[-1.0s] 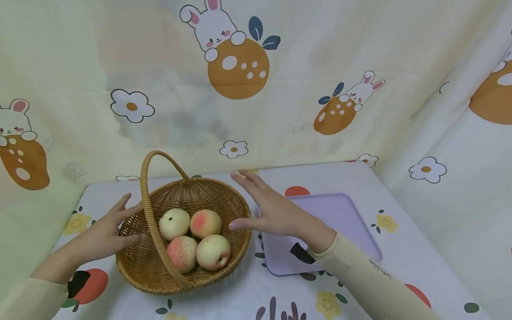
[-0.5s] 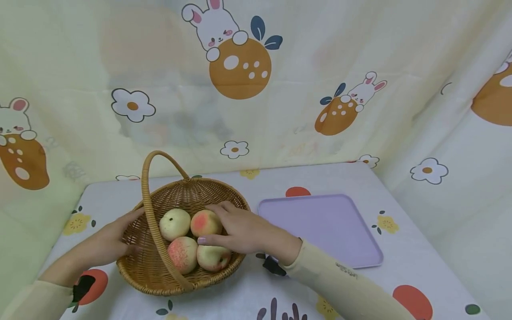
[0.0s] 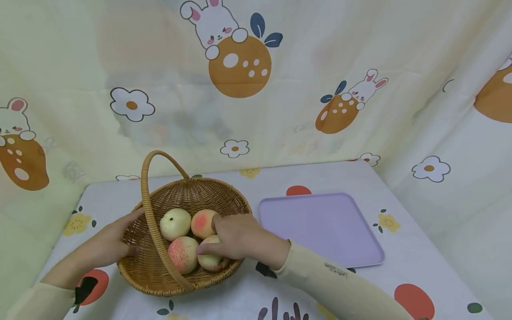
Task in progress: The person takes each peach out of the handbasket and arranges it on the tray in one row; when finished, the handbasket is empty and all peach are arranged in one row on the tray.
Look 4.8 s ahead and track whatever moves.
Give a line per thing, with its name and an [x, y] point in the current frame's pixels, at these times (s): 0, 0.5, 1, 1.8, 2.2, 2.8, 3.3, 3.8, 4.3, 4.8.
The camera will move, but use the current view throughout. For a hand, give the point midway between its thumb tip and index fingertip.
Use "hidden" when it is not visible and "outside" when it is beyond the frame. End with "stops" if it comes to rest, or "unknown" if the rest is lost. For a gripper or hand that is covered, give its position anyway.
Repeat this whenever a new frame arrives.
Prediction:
red-blushed peach: [213, 254] [212, 254] [229, 219] [276, 214] [275, 225] stops
right hand: [218, 240] [216, 248] [238, 219] [283, 212] [282, 223] [283, 225] [280, 224] [253, 182] [212, 212] [212, 225]

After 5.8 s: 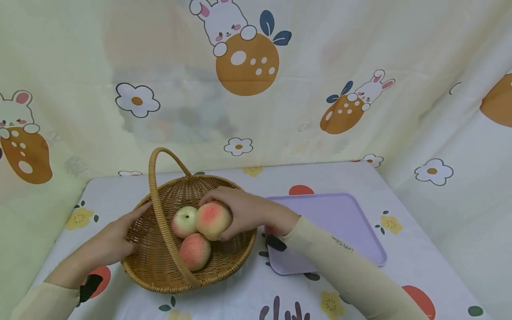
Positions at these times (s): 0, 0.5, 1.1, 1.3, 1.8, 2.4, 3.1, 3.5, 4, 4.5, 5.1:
yellow peach with red spot: [214, 220] [246, 204] [285, 200] [293, 201] [305, 207] [306, 220] stops
right hand: [220, 221] [253, 202] [290, 198] [299, 200] [309, 205] [308, 217] [277, 187] [225, 211] [204, 242] [206, 250] [207, 253]

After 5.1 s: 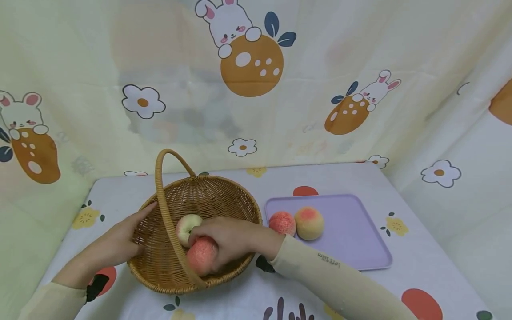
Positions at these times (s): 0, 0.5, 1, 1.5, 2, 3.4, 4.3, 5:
pink speckled peach: [203, 255] [241, 214] [308, 200] [336, 204] [340, 220] hidden [337, 225] [337, 225]
pale peach with pink blush: [190, 230] [190, 230] [190, 230] [190, 230] [190, 230] [190, 230] [190, 230] [187, 256]
right hand: [212, 254] [250, 209] [313, 195] [339, 198] [340, 216] [265, 187] [200, 241] [199, 249]

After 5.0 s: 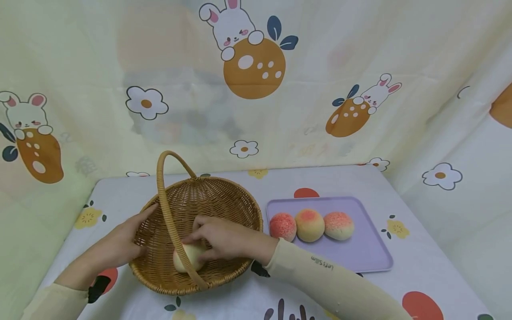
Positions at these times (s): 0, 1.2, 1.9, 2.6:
pale peach with pink blush: [189, 256] [202, 247] [282, 202] [364, 203]
right hand: [200, 249] [212, 247] [286, 201] [361, 198]

